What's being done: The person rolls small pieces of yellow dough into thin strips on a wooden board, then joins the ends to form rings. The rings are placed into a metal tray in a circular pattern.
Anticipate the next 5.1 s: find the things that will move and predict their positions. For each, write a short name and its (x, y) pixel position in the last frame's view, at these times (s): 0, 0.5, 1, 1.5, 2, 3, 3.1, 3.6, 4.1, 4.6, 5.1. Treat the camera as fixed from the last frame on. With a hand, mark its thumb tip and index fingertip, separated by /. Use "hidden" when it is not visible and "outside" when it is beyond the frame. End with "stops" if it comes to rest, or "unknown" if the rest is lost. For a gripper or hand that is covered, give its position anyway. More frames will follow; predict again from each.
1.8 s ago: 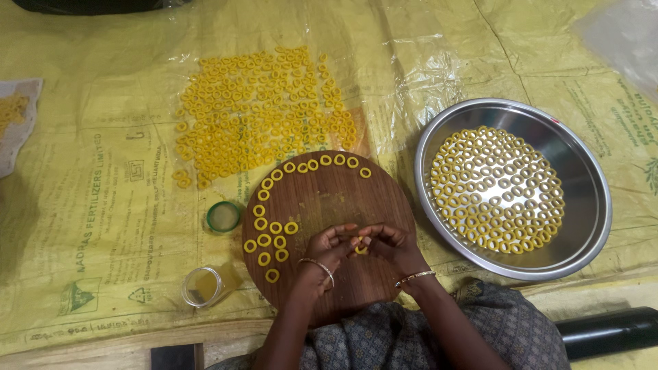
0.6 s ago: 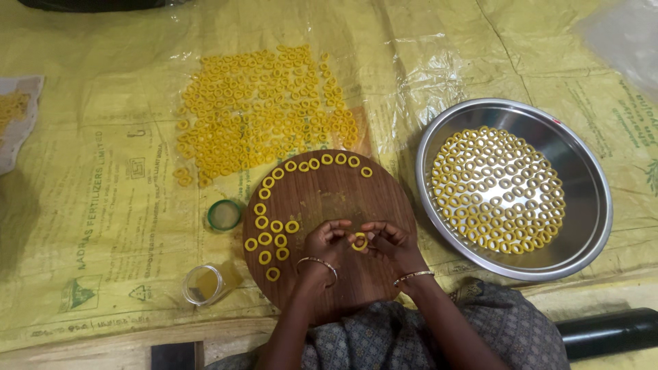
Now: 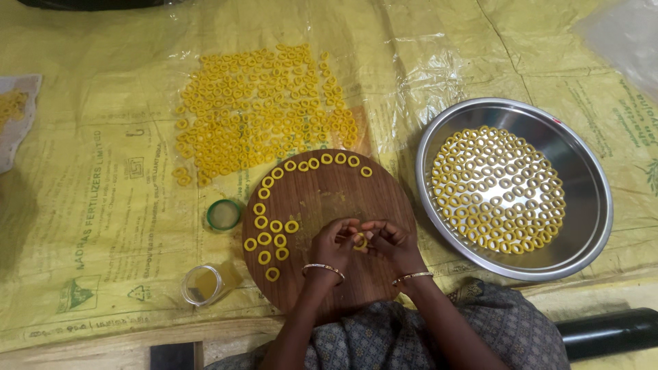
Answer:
yellow dough ring: (360, 241) (349, 232) (358, 234) (359, 237) (361, 235) (365, 235) (367, 242) (360, 243) stops
left hand: (359, 237)/(355, 223) (343, 228)/(340, 220) (350, 228)/(350, 220) (353, 230)/(353, 219) (355, 234)/(353, 231) (370, 241)/(368, 225) (401, 268)/(403, 252) outside/(502, 346) outside (336, 257)/(341, 249) (344, 257)/(344, 251)
right hand: (370, 233)/(363, 227) (363, 236)/(357, 231) (368, 231)/(360, 230) (368, 232)/(361, 228) (367, 234)/(364, 227) (379, 232)/(371, 226) (379, 237)/(373, 233) (376, 254)/(371, 241) (431, 233)/(427, 217) (496, 227)/(514, 218) (554, 243)/(563, 252)

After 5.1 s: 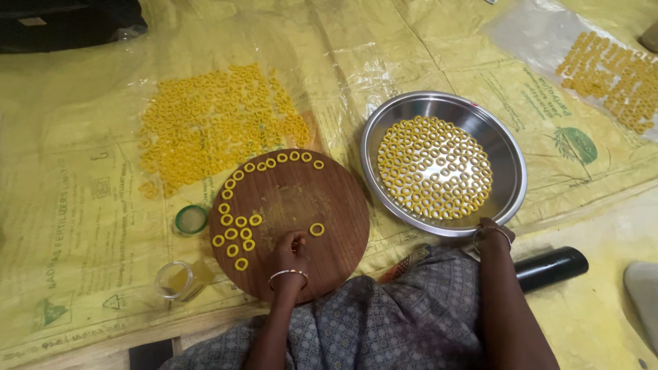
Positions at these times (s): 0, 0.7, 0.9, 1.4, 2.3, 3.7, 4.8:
yellow dough ring: (317, 229) (317, 229) (322, 225) (321, 230) (353, 209) hidden hidden
round steel tray: (443, 163) (446, 160) (447, 160) (432, 171) (425, 162) stops
left hand: (302, 240)/(301, 235) (315, 226)/(315, 216) (317, 226)/(316, 218) (317, 227)/(317, 228) (349, 209)/(344, 199) (346, 208)/(339, 196) (344, 212)/(339, 200)
right hand: (480, 207)/(490, 214) (477, 207)/(482, 208) (480, 211)/(486, 210) (473, 214)/(472, 216) (359, 205)/(354, 198) (430, 170)/(429, 167) (398, 178)/(393, 175)

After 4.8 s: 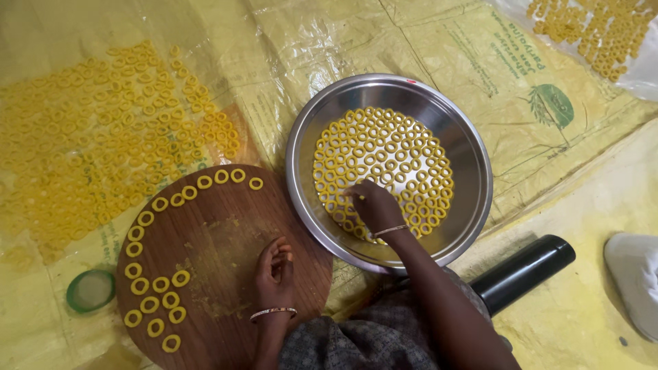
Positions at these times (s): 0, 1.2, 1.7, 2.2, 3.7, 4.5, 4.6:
right hand: (354, 197)/(348, 194) (360, 190)/(349, 189) (361, 196)/(353, 194) (373, 187)/(361, 178) (372, 204)/(362, 205) (375, 221)/(368, 223) (376, 221)/(368, 223)

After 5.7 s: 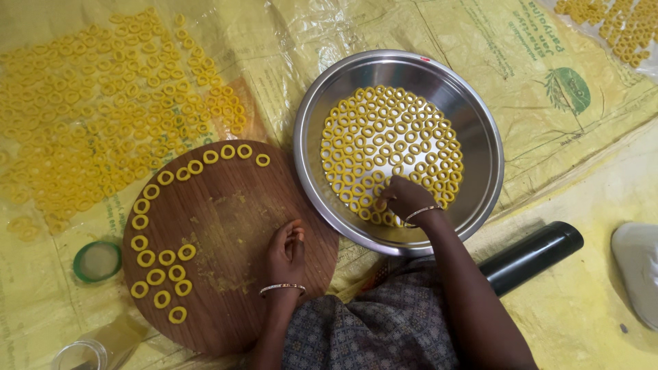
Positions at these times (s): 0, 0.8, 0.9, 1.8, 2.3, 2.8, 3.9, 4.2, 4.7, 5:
right hand: (388, 202)/(382, 207) (388, 204)/(384, 209) (390, 203)/(383, 207) (387, 187)/(378, 189) (375, 191)/(367, 183) (390, 191)/(381, 194) (399, 189)/(391, 197) (422, 185)/(408, 192) (415, 188)/(405, 194) (411, 199)/(398, 205)

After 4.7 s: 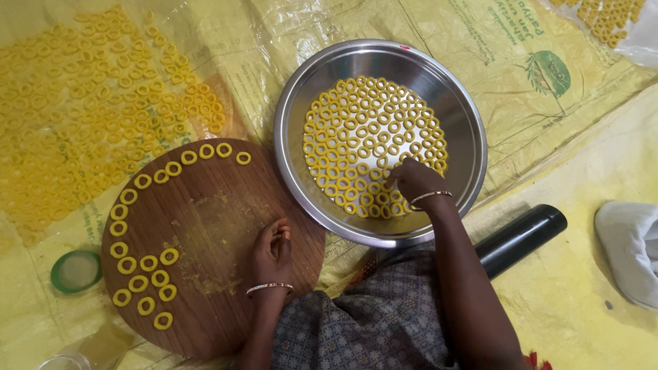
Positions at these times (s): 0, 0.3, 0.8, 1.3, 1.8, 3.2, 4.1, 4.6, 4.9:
right hand: (399, 181)/(390, 187) (396, 192)/(384, 199) (404, 193)/(388, 199) (403, 198)/(392, 199) (381, 200)/(370, 201) (389, 197)/(379, 202) (408, 194)/(395, 197) (417, 184)/(403, 188) (425, 187)/(410, 189)

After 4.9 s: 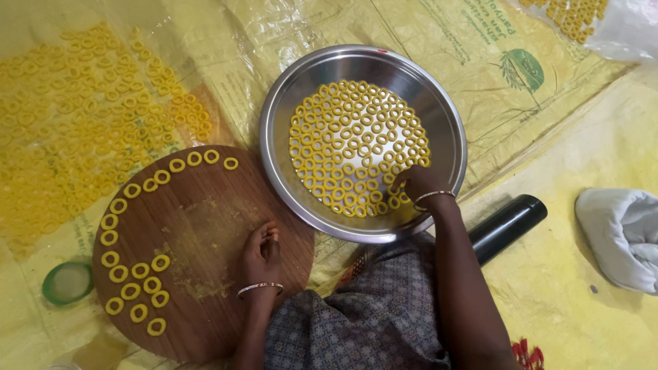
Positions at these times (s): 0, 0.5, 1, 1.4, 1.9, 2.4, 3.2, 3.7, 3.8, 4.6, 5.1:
right hand: (409, 184)/(395, 187) (403, 188)/(386, 194) (393, 182)/(382, 181) (419, 178)/(405, 177) (411, 185)/(398, 187) (404, 184)/(396, 178) (421, 181)/(407, 175) (419, 168)/(406, 156) (416, 171)/(406, 157) (425, 171)/(416, 161) (427, 171)/(418, 161)

